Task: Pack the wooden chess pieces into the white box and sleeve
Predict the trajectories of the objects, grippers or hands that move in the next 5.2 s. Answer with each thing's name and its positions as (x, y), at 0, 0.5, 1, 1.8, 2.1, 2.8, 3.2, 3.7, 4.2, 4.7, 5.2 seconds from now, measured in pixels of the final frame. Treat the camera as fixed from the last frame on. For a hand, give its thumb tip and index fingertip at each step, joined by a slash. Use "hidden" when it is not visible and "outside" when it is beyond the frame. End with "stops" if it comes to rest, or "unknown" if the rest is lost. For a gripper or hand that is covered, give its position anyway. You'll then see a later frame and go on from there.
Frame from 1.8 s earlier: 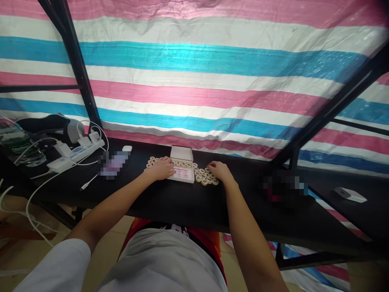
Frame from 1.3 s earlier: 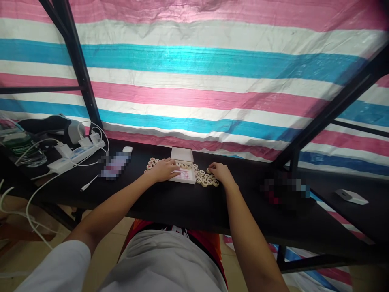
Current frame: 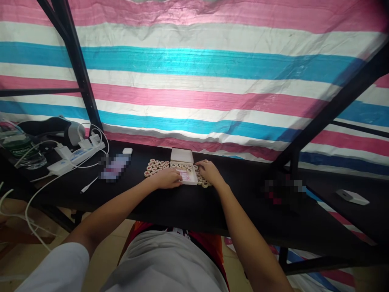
round wooden chess piece, dark marking: (197, 167) (201, 167) (183, 169) hidden hidden hidden hidden hidden hidden hidden hidden
round wooden chess piece, dark marking: hidden hidden hidden (198, 171) (197, 169) (196, 164) (180, 170) hidden hidden hidden hidden
round wooden chess piece, dark marking: hidden hidden hidden hidden hidden hidden hidden (203, 172) (202, 165) (176, 171) (175, 171)
left hand: (181, 184)/(180, 183) (181, 183)/(180, 183) (182, 186)/(181, 185) (180, 184)/(178, 185) (179, 184)/(178, 186) (179, 184)/(178, 185) (178, 184)/(179, 186) (184, 186)/(181, 181) (184, 185)/(182, 183) (184, 186)/(184, 188) (183, 178)/(183, 175)
right hand: (200, 167)/(194, 165) (202, 167)/(203, 168) (183, 173)/(182, 173) (198, 170)/(197, 170) (198, 169)/(198, 169) (197, 166)/(195, 164) (178, 172)/(177, 172) (203, 173)/(204, 171) (202, 166)/(202, 165) (179, 173)/(174, 173) (199, 175)/(198, 172)

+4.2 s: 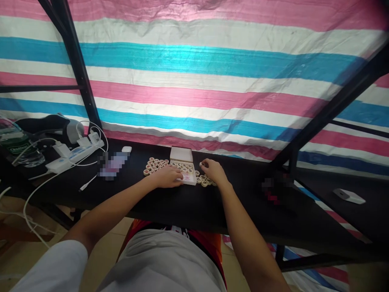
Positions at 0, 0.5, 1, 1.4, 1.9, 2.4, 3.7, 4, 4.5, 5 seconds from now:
round wooden chess piece, dark marking: (201, 165) (175, 170) (174, 170) (173, 171) hidden hidden hidden hidden hidden hidden
round wooden chess piece, dark marking: hidden hidden (199, 173) (198, 165) (190, 172) (179, 175) hidden hidden hidden hidden
left hand: (183, 184)/(181, 182) (183, 185)/(183, 187) (182, 177)/(182, 174) (172, 166)/(171, 166) (177, 178)/(175, 174) (175, 179)/(176, 176) (157, 155)/(156, 153) (159, 159)/(160, 157) (167, 165)/(166, 159) (168, 166)/(167, 162)
right hand: (201, 165)/(201, 165) (178, 172)/(173, 172) (198, 174)/(197, 171) (199, 168)/(196, 166) (193, 178)/(188, 171) (179, 181)/(176, 178) (201, 167)/(198, 164) (211, 176)/(212, 174) (210, 172)/(207, 173) (208, 173)/(206, 174)

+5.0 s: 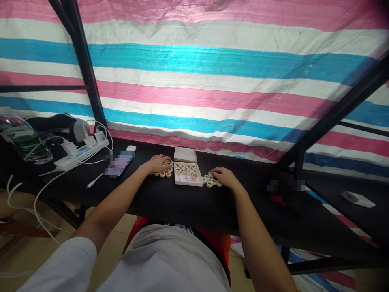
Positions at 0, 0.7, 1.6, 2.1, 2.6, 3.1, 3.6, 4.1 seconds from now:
round wooden chess piece, dark marking: (211, 174) (211, 173) (212, 174) (214, 173) (205, 167) (191, 176) hidden hidden
left hand: (172, 165)/(171, 161) (172, 165)/(171, 161) (180, 171)/(181, 172) stops
right hand: (212, 173)/(210, 174) (212, 172)/(210, 172) (214, 170)/(211, 171) (215, 172)/(212, 171) (205, 169)/(204, 167) (192, 179)/(190, 182) (200, 169)/(199, 176) (218, 174)/(220, 172)

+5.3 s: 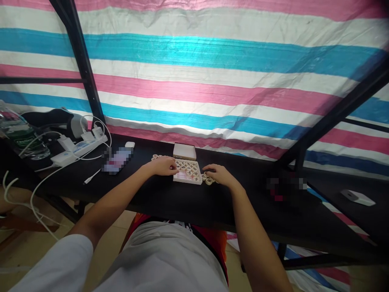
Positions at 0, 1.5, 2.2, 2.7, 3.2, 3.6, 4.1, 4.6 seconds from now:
round wooden chess piece, dark marking: (205, 173) (189, 175) hidden hidden hidden hidden hidden hidden
round wooden chess piece, dark marking: hidden hidden (202, 169) (192, 167) hidden hidden hidden hidden
round wooden chess piece, dark marking: hidden hidden hidden hidden (215, 178) (197, 177) (183, 175) (185, 175)
left hand: (179, 171)/(174, 174) (179, 171)/(174, 174) (178, 171)/(174, 174) (179, 172)/(175, 174) (184, 181)/(183, 181) (183, 202)/(186, 197) (180, 196)/(186, 185) (181, 196)/(184, 189)
right hand: (207, 173)/(202, 171) (189, 176)/(190, 182) (202, 171)/(201, 170) (194, 167)/(191, 167) (213, 182)/(209, 174) (199, 178)/(199, 179) (184, 178)/(181, 178) (185, 178)/(183, 180)

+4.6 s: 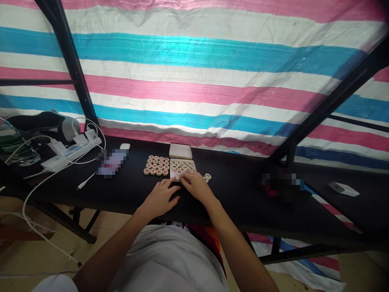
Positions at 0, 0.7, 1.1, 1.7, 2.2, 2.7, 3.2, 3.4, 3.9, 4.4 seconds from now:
round wooden chess piece, dark marking: (207, 176) (209, 177) (176, 170) hidden hidden hidden hidden hidden hidden hidden
round wooden chess piece, dark marking: (205, 180) (205, 180) (204, 179) (203, 178) (168, 175) (174, 177) hidden hidden hidden hidden
round wooden chess piece, red marking: (146, 171) (146, 171) (146, 171) (146, 171) (146, 171) (146, 171) (146, 171) (146, 170) (147, 174) (175, 191)
left hand: (178, 197)/(181, 189) (178, 197)/(181, 190) (177, 197)/(180, 191) (178, 197)/(180, 191) (173, 191)/(174, 192) (174, 193)/(175, 192) (156, 179)/(158, 174) (147, 177)/(149, 170) (147, 177)/(148, 171) (174, 192)/(172, 195)
right hand: (181, 178)/(179, 181) (211, 179)/(209, 178) (176, 173)/(174, 173) (204, 180)/(200, 177) (168, 178)/(165, 179) (175, 177)/(176, 178) (196, 189)/(193, 183) (202, 196)/(199, 191) (200, 197)/(197, 193) (180, 193)/(176, 187)

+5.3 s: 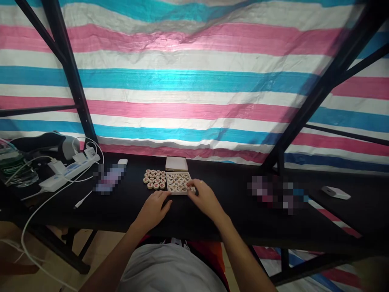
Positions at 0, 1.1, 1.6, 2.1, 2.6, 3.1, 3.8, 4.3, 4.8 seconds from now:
round wooden chess piece, red marking: hidden (151, 186) (155, 182) (182, 173) hidden hidden hidden hidden hidden
round wooden chess piece, red marking: hidden hidden hidden (147, 180) (146, 180) (146, 184) (178, 174) hidden hidden
left hand: (171, 202)/(174, 195) (151, 190)/(153, 186) (160, 180)/(158, 181) (182, 175)/(181, 176) (147, 182)/(146, 178) (146, 186)/(145, 184) (177, 176)/(177, 177) (155, 182)/(156, 181) (152, 183)/(154, 183)
right hand: (189, 190)/(186, 188) (191, 179)/(186, 174) stops

